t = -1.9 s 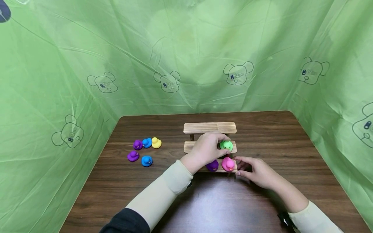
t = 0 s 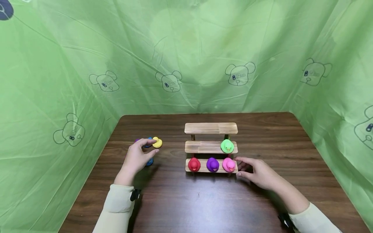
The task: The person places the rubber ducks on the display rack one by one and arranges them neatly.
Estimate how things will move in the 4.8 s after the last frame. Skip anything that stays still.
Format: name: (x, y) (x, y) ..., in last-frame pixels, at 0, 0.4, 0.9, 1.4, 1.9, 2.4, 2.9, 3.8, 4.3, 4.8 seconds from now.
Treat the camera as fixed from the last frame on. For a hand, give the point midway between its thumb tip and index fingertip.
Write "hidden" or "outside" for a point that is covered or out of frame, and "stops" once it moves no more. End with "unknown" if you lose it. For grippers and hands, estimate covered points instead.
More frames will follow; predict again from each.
blue rubber duck: (150, 162) (150, 162) (148, 160) (148, 160) (148, 160) (148, 158) (150, 154) (162, 144) (174, 142) (184, 140)
left hand: (155, 147) (147, 153) (147, 156) (147, 159) (148, 160) (147, 159) (148, 155) (162, 145) (173, 143) (184, 141)

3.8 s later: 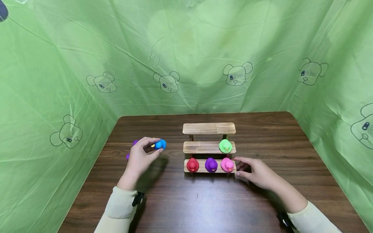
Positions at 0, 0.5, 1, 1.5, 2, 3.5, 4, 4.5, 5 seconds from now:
blue rubber duck: (160, 145) (172, 142) (182, 141) (194, 144) (202, 145) (210, 145) stops
left hand: (160, 146) (171, 144) (182, 142) (195, 145) (204, 145) (212, 147) (211, 147) (199, 141) (166, 135)

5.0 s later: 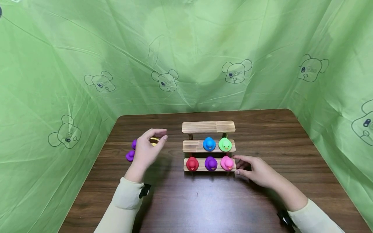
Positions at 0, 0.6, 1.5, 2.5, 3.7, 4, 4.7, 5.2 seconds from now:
purple rubber duck: (131, 156) (131, 156) (131, 155) (131, 152) (139, 143) (144, 142) (160, 140) (173, 143)
left hand: (165, 134) (140, 137) (132, 153) (131, 150) (140, 143) (144, 142) (161, 141) (174, 145)

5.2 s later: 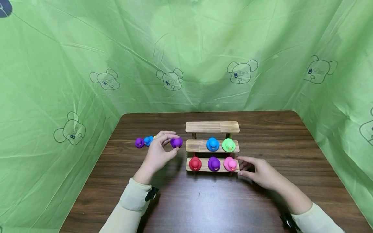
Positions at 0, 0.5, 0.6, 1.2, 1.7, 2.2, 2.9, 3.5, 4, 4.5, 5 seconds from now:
purple rubber duck: (177, 142) (186, 144) (188, 144) (195, 146) stops
left hand: (177, 144) (188, 146) (189, 146) (195, 146) (195, 145) (192, 145) (165, 138) (140, 136) (139, 143) (138, 142) (137, 141)

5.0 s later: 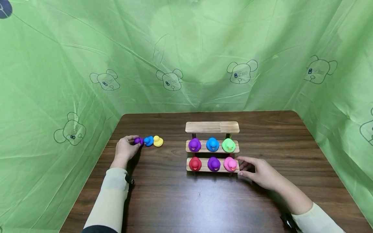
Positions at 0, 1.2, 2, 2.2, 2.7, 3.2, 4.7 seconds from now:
purple rubber duck: (139, 142) (143, 134) (160, 125) (167, 125) (184, 124) (199, 122) (228, 126)
left hand: (137, 141) (141, 133) (159, 124) (166, 124) (183, 122) (199, 121) (231, 124)

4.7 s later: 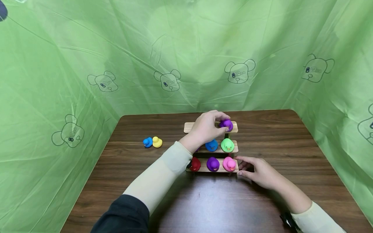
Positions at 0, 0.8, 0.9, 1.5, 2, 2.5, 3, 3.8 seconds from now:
left hand: (229, 124) (227, 124) (226, 124) (201, 119) (166, 122) (147, 131) (147, 140) (145, 142)

